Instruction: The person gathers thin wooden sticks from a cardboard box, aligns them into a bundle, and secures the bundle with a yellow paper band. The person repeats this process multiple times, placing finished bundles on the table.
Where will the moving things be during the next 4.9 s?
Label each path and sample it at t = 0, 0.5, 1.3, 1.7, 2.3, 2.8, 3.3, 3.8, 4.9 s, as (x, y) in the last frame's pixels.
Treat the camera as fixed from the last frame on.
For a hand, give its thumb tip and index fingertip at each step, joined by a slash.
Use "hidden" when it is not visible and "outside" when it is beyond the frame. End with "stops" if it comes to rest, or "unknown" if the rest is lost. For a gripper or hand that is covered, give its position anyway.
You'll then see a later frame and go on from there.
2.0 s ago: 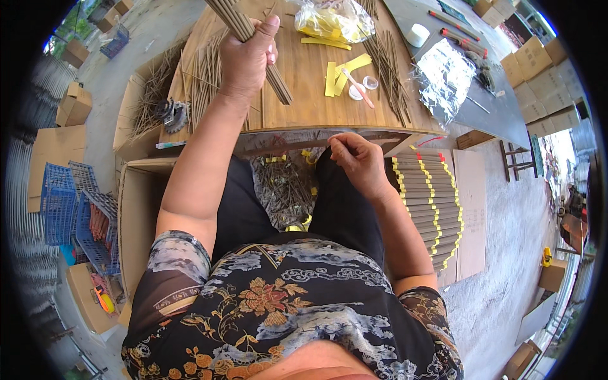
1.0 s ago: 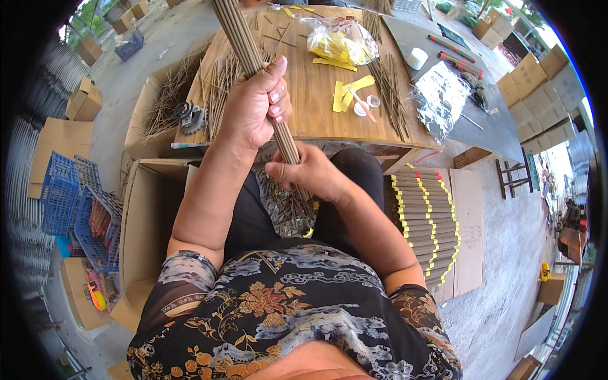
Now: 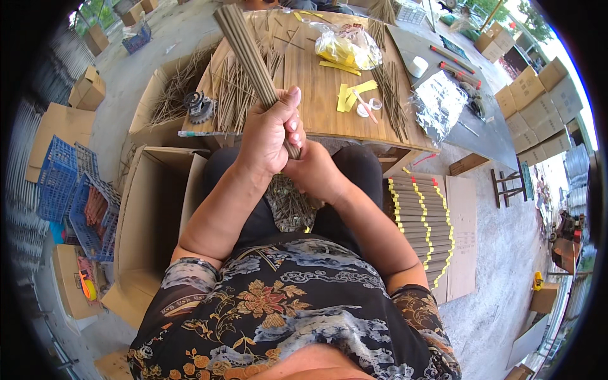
bundle of thin brown sticks: (275, 112) (269, 115) (313, 137) (312, 140) (312, 149) (307, 150) (300, 156) (298, 163) (285, 171)
left hand: (294, 89)/(293, 102) (295, 98)/(292, 104) (317, 168)/(312, 167) (312, 166)/(307, 152) (313, 179)/(311, 169) (304, 169)/(301, 156) (302, 185)/(299, 175) (301, 182)/(296, 169) (263, 177)/(282, 204)
right hand: (279, 161)/(285, 163) (272, 173)/(276, 169) (328, 83)/(307, 89) (340, 84)/(341, 115) (327, 97)/(333, 124) (323, 99)/(329, 129) (313, 104)/(320, 131) (315, 108)/(322, 134) (284, 125)/(296, 153)

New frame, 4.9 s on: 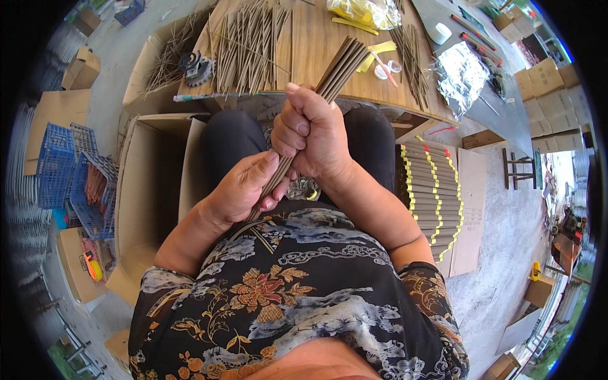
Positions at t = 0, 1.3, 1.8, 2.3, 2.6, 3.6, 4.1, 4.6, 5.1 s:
bundle of thin brown sticks: (296, 141) (272, 105) (271, 104) (255, 100) (231, 95) (199, 113) (225, 100) (245, 132) (246, 144)
yellow paper strip: hidden (336, 64) (330, 73) (338, 44) (325, 55) (227, 134) (245, 94) (257, 153) (241, 157)
left hand: (269, 147)/(292, 177) (253, 123)/(268, 143) (252, 122)/(266, 141) (236, 118)/(253, 137) (216, 109)/(235, 127) (181, 108)/(217, 113) (203, 103)/(232, 126) (230, 138)/(250, 154) (235, 153)/(255, 160)
right hand: (296, 86)/(310, 119) (340, 103)/(336, 78) (341, 95)/(341, 90) (362, 49)/(366, 55) (347, 52)/(342, 62) (228, 129)/(227, 106) (251, 134)/(250, 123) (267, 153)/(268, 152) (247, 158)/(259, 162)

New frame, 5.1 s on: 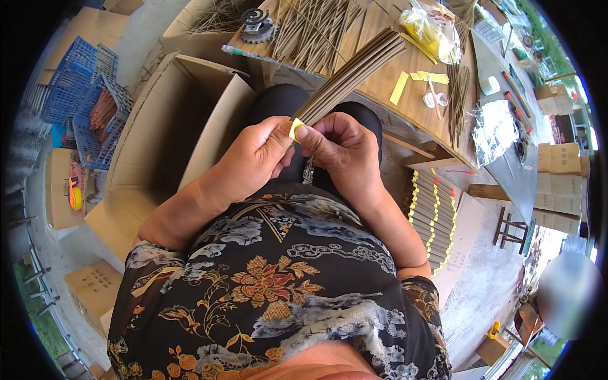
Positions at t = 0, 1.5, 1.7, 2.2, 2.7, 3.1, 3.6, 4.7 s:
bundle of thin brown sticks: (304, 118) (310, 116) (312, 115) (323, 126) (333, 140) (337, 141) (338, 134) (341, 120)
yellow paper strip: (295, 129) (303, 127) (305, 121) (316, 131) (298, 135) (305, 128) (305, 129) (328, 141)
left hand: (293, 123)/(304, 138) (293, 120)/(307, 142) (297, 126)/(311, 130) (308, 133)/(324, 118) (315, 140)/(311, 108) (320, 136)/(339, 159) (325, 141)/(324, 161) (315, 138)/(328, 108)
right hand: (302, 133)/(310, 141) (306, 139)/(332, 140) (309, 140)/(314, 145) (320, 146)/(308, 143) (335, 164)/(317, 148) (335, 165)/(322, 131) (333, 133)/(332, 130) (340, 116)/(335, 126)

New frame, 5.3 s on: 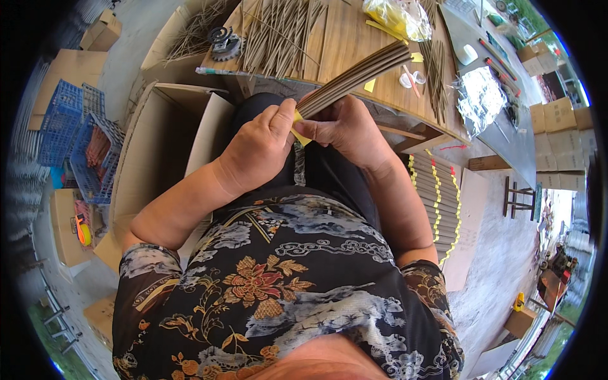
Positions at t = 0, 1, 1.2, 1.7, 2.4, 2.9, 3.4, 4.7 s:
bundle of thin brown sticks: (304, 109) (298, 107) (301, 101) (315, 94) (314, 35) (288, 30) (257, 40) (237, 45)
yellow paper strip: (300, 130) (283, 121) (291, 121) (294, 117) (314, 59) (293, 35) (262, 40) (237, 48)
flat wooden glue spatula: (411, 80) (411, 80) (411, 80) (411, 80) (407, 75) (348, 53) (288, 73) (264, 79)
left hand: (287, 133)/(293, 99) (282, 121)/(301, 124) (280, 105)/(302, 121) (296, 109)/(300, 119) (304, 50)/(321, 56) (271, 27)/(304, 30) (241, 37)/(272, 33) (221, 44)/(257, 40)
right hand: (298, 126)/(300, 112) (294, 138)/(309, 98) (322, 59)/(305, 47) (332, 32)/(332, 56) (408, 85)/(412, 97) (364, 99)/(354, 95) (308, 122)/(309, 95) (301, 127)/(297, 96)

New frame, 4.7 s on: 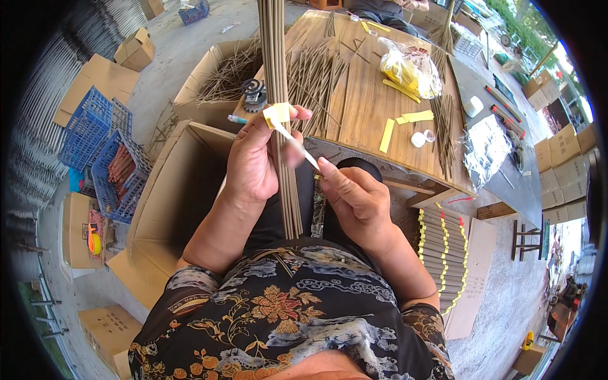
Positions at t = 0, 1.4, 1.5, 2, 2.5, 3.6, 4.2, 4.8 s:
bundle of thin brown sticks: (277, 112) (301, 117) (317, 116) (329, 115) (324, 114) (307, 126) stops
yellow paper strip: (276, 115) (300, 120) (316, 120) (329, 121) (324, 120) (308, 131) stops
flat wooden glue spatula: (298, 146) (444, 139) (450, 148) (435, 142) (439, 141) (366, 141) (368, 137) (369, 142)
left hand: (264, 110)/(293, 110) (283, 112)/(313, 122) (300, 110)/(328, 123) (315, 111)/(338, 124) (311, 110)/(335, 124) (294, 123)/(328, 134) stops
right hand: (325, 188)/(324, 163) (453, 160)/(454, 155) (457, 162)/(459, 158) (434, 147)/(436, 146) (444, 152)/(445, 153) (390, 158)/(379, 160) (385, 172)/(382, 158) (381, 174)/(379, 162)

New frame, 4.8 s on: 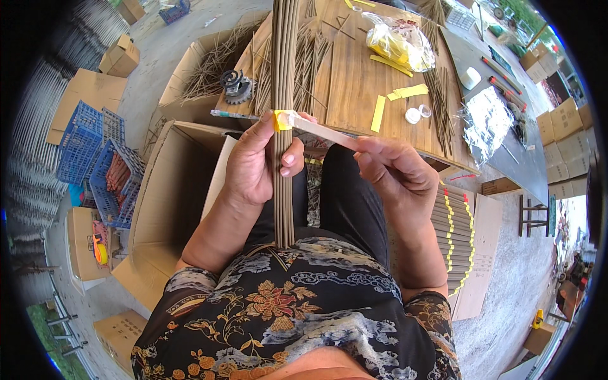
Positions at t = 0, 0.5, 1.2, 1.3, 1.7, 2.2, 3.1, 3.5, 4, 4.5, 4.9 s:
bundle of thin brown sticks: (283, 114) (284, 113) (284, 107) (292, 107) (311, 105) (304, 102) (298, 122) (298, 124) (305, 123) (274, 96) (259, 122)
yellow paper strip: (283, 121) (284, 118) (284, 110) (292, 111) (310, 106) (307, 107) (299, 135) (298, 137) (302, 135) (276, 99) (266, 128)
flat wooden glue spatula: (325, 132) (333, 128) (420, 114) (425, 116) (414, 109) (417, 117) stops
left hand: (264, 113)/(302, 118) (265, 112)/(303, 114) (267, 102)/(296, 111) (276, 102)/(303, 112) (294, 97)/(323, 109) (292, 100)/(320, 104) (274, 127)/(312, 128) (275, 122)/(322, 125) (282, 122)/(323, 129) (260, 97)/(288, 88) (209, 61)/(223, 48)
right hand: (366, 161)/(362, 147) (373, 159)/(369, 145) (428, 134)/(429, 129) (431, 133)/(431, 130) (416, 122)/(418, 120) (410, 114)/(412, 104) (296, 145)/(286, 122) (304, 144)/(294, 121) (317, 137)/(296, 126) (291, 158)/(283, 129) (297, 171)/(294, 157)

